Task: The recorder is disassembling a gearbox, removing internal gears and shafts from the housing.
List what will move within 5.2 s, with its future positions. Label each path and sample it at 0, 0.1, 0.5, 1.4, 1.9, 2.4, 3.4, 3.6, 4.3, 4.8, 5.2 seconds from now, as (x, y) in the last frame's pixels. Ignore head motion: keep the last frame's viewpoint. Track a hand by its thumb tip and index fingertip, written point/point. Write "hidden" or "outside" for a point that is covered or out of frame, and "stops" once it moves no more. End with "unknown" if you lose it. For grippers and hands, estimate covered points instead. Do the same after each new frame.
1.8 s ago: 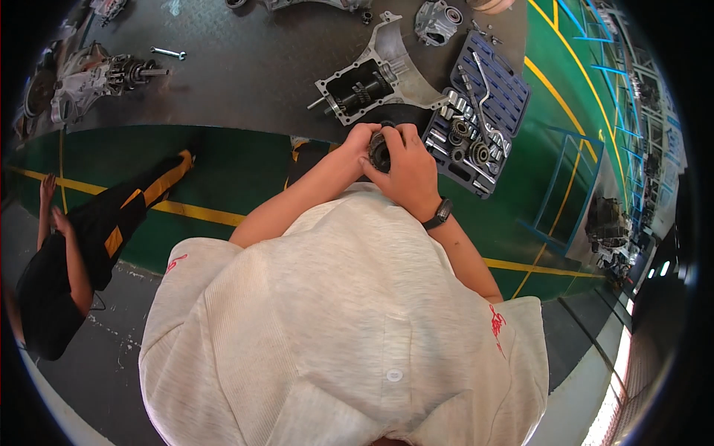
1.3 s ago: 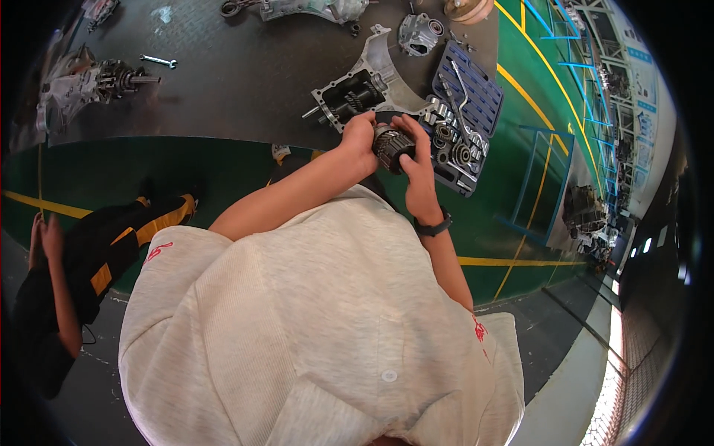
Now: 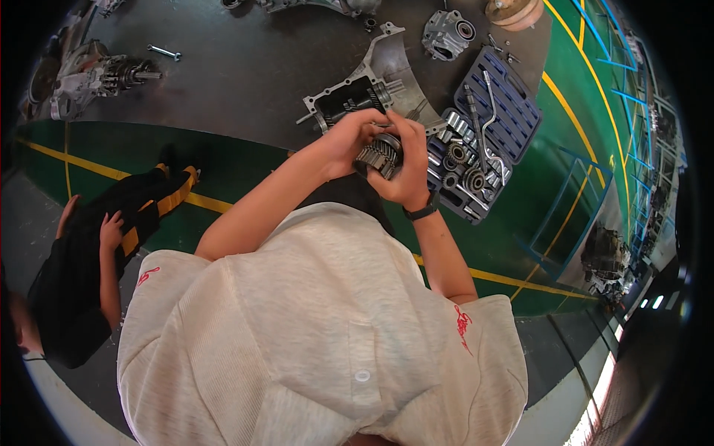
short input shaft with helical gear: (380, 155) (382, 146) (374, 130) (389, 106) stops
left hand: (385, 123)/(398, 136) (368, 118)/(384, 135) (379, 128)/(375, 126) (382, 112)/(378, 105) (379, 106)/(367, 107) (372, 108)/(366, 109) (371, 112)/(362, 107) stops
right hand: (372, 168)/(388, 115) (372, 159)/(391, 109) (369, 143)/(381, 95) (417, 88)/(428, 95) (416, 87)/(428, 92) (414, 84)/(426, 90) (414, 91)/(418, 90) (413, 90)/(421, 92) (420, 89)/(419, 89) (428, 92)/(425, 89) (426, 86)/(428, 87)

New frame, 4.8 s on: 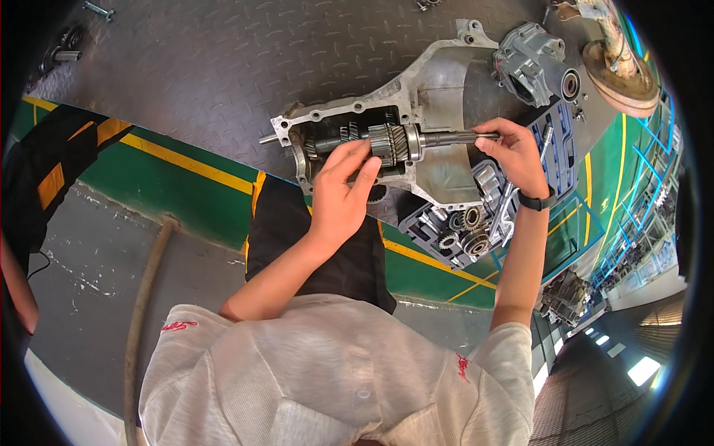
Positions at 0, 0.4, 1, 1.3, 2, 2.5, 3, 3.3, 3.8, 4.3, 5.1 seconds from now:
short input shaft with helical gear: (413, 142) (412, 141) (417, 140) (417, 138) (397, 134) (397, 129) (393, 113) (388, 102) (399, 104) (395, 108) (396, 111)
left hand: (378, 162)/(373, 143) (376, 161)/(373, 145) (381, 162)/(377, 152) (380, 161)/(376, 151) (359, 153)/(355, 146) (349, 146)/(348, 139) (368, 124)/(366, 122) (347, 100)/(354, 106) (226, 147)/(247, 147) (367, 116)/(355, 101) (376, 137)/(360, 103)
right hand: (478, 144)/(475, 133) (479, 132)/(479, 132) (484, 128)/(480, 131) (488, 129)/(485, 132) (463, 128)/(466, 132) (458, 110)/(455, 116) (369, 134)/(400, 102) (380, 116)/(407, 90) (380, 116)/(414, 88) (382, 125)/(421, 95) (441, 111)/(437, 104)

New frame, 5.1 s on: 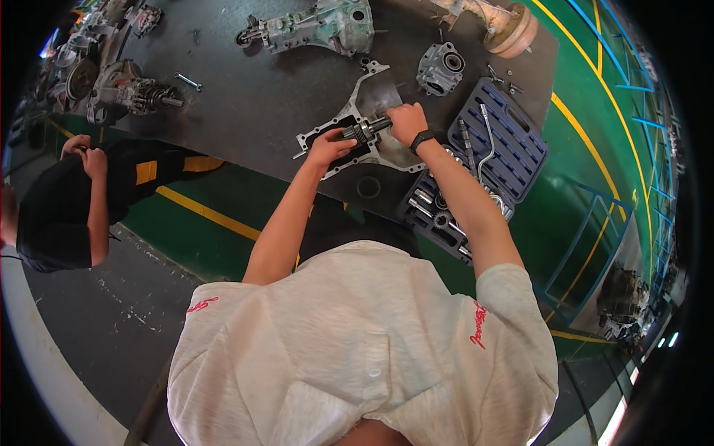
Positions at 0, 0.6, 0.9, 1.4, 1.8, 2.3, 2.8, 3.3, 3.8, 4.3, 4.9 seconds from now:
short input shaft with helical gear: (366, 130) (370, 204) (377, 242) (368, 268) (337, 252) (340, 237) (369, 242) (360, 243) (351, 244) (351, 240) (353, 234)
long splined main shaft: (469, 148) (469, 148) (469, 148) (469, 148) (469, 148) (469, 148) (468, 159) (466, 154) (469, 158) (472, 166) (472, 166)
left hand: (354, 143)/(346, 132) (392, 227)/(388, 187) (385, 280)/(398, 242) (359, 310)/(373, 281) (346, 275)/(352, 246) (357, 255)/(358, 227) (384, 249)/(381, 226) (378, 249)/(369, 228) (373, 249)/(357, 229) (371, 246)/(357, 226) (371, 239)/(359, 219)
right hand: (395, 125)/(391, 121) (360, 199)/(360, 189) (354, 237)/(356, 222) (344, 255)/(351, 240) (347, 255)/(353, 241) (441, 236)/(444, 235) (467, 193)/(477, 190) (467, 192)/(476, 188) (470, 198)/(478, 195) (437, 207)/(450, 199) (446, 190)/(451, 182)

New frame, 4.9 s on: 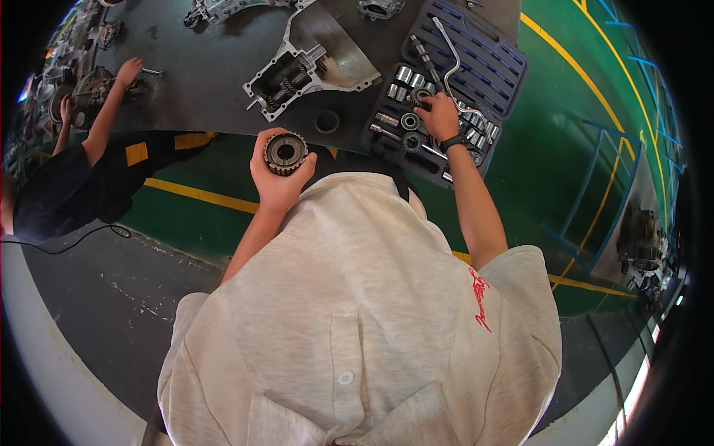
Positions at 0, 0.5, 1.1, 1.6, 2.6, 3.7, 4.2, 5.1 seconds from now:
short input shaft with helical gear: (286, 153) (288, 151) (292, 149) (295, 147) (293, 138) (293, 139) (295, 142) (299, 138)
left hand: (308, 156)/(289, 135) (315, 155)/(293, 135) (320, 155)/(299, 134) (322, 152)/(302, 132) (320, 143)/(301, 125) (319, 144)/(298, 126) (320, 147)/(301, 127) (326, 144)/(306, 124)
right hand: (416, 112)/(421, 104) (409, 114)/(417, 106) (404, 157)/(409, 148) (442, 144)/(447, 142) (470, 137)/(463, 142) (448, 125)/(444, 128) (418, 117)/(430, 115) (436, 147)/(444, 146)

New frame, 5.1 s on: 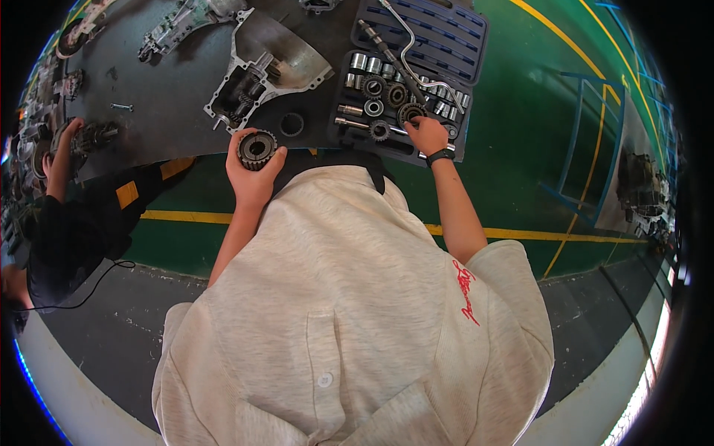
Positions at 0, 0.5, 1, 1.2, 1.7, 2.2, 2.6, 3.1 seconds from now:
short input shaft with helical gear: (257, 148) (254, 151) (254, 154) (261, 161) (252, 164) (247, 163) (255, 163) (262, 161)
left hand: (283, 149)/(260, 134) (280, 150)/(258, 137) (279, 153)/(256, 140) (289, 161)/(261, 140) (281, 165)/(254, 142) (277, 164)/(251, 144) (286, 164)/(259, 143) (288, 161)/(263, 141)
right hand: (405, 125)/(413, 123) (399, 126)/(410, 125) (398, 123)/(409, 122) (400, 122)/(412, 122) (399, 122)/(413, 123) (407, 115)/(414, 123) (421, 107)/(429, 112) (441, 95)/(437, 97)

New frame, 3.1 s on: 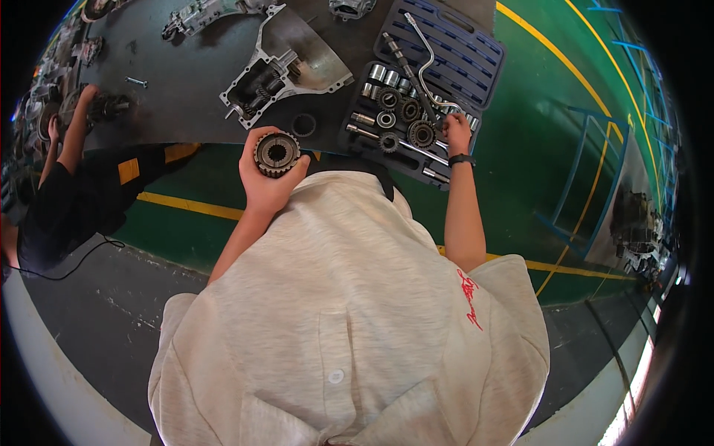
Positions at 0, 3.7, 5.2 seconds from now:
short input shaft with helical gear: (277, 154) (120, 326) (120, 229)
left hand: (302, 157)/(281, 135) (175, 392)/(90, 336) (156, 279)/(111, 218)

